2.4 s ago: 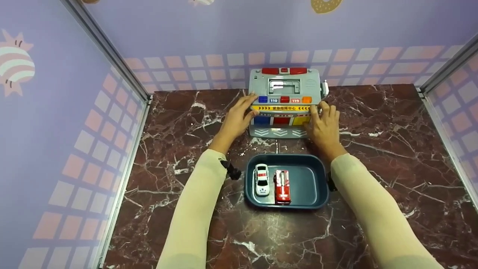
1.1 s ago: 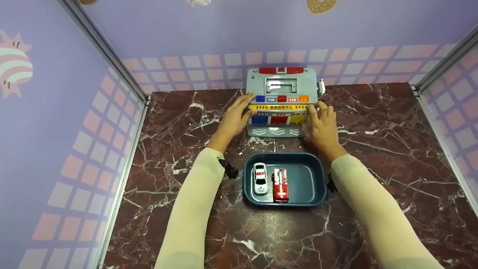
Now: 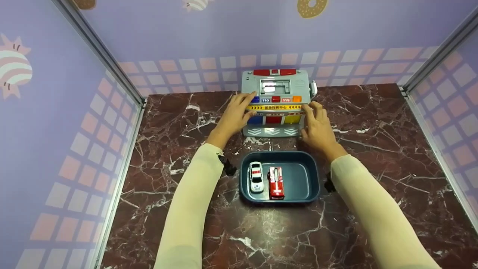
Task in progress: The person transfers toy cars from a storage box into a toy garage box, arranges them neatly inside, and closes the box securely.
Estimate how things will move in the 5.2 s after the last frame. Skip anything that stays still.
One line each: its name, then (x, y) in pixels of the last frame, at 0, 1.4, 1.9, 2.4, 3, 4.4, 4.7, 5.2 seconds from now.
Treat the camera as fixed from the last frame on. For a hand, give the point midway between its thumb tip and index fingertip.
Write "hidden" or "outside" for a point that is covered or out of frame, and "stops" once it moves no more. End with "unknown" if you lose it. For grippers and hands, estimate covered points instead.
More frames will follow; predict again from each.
right hand: (301, 114) (284, 106) (280, 106) (281, 107) (281, 110) (287, 130) (286, 140) (280, 157)

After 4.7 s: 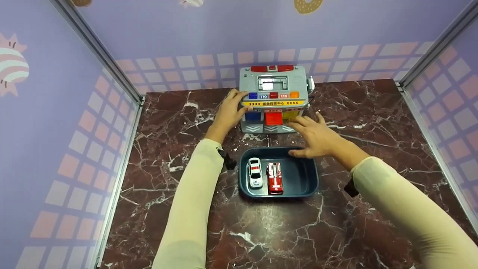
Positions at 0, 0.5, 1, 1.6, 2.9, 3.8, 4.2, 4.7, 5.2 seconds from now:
red toy fire truck: (275, 178) (275, 178) (275, 178) (274, 178) (278, 173) (281, 158) (285, 150) (288, 143) (289, 138)
right hand: (284, 136) (279, 152) (276, 165) (272, 173) (274, 168) (278, 154) (282, 147) (285, 138) (286, 132)

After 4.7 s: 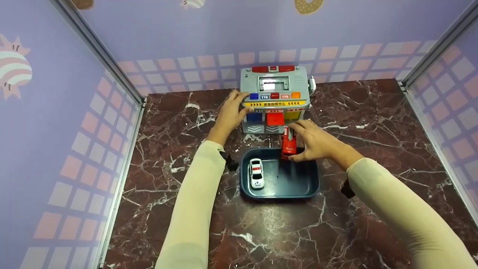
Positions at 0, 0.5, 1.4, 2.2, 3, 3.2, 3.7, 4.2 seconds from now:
red toy fire truck: (289, 143) (290, 139) (288, 133) (284, 131) (278, 135) stops
right hand: (286, 139) (288, 132) (286, 126) (281, 128) (277, 128) (276, 129) stops

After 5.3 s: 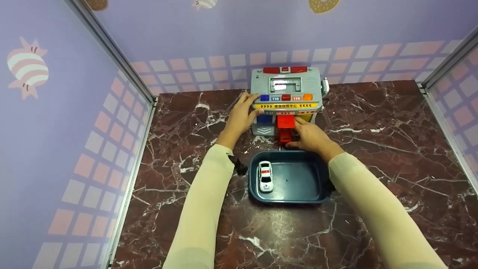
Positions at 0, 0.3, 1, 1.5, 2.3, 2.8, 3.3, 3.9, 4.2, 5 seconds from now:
right hand: (284, 130) (284, 129) (284, 131) (289, 131) (287, 120) (287, 119) (287, 116) (288, 113) stops

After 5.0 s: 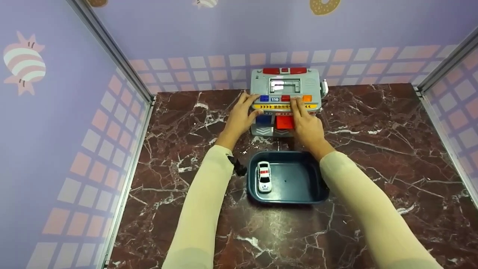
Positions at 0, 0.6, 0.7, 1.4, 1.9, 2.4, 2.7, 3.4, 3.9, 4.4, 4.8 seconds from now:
right hand: (288, 111) (291, 108) (291, 106) (285, 112) (285, 111) (288, 110) (289, 109) (292, 104) stops

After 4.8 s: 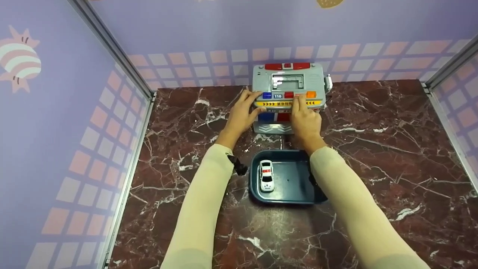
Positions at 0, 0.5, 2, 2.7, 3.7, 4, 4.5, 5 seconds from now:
right hand: (295, 98) (295, 98) (291, 104) (292, 108) (294, 111) stops

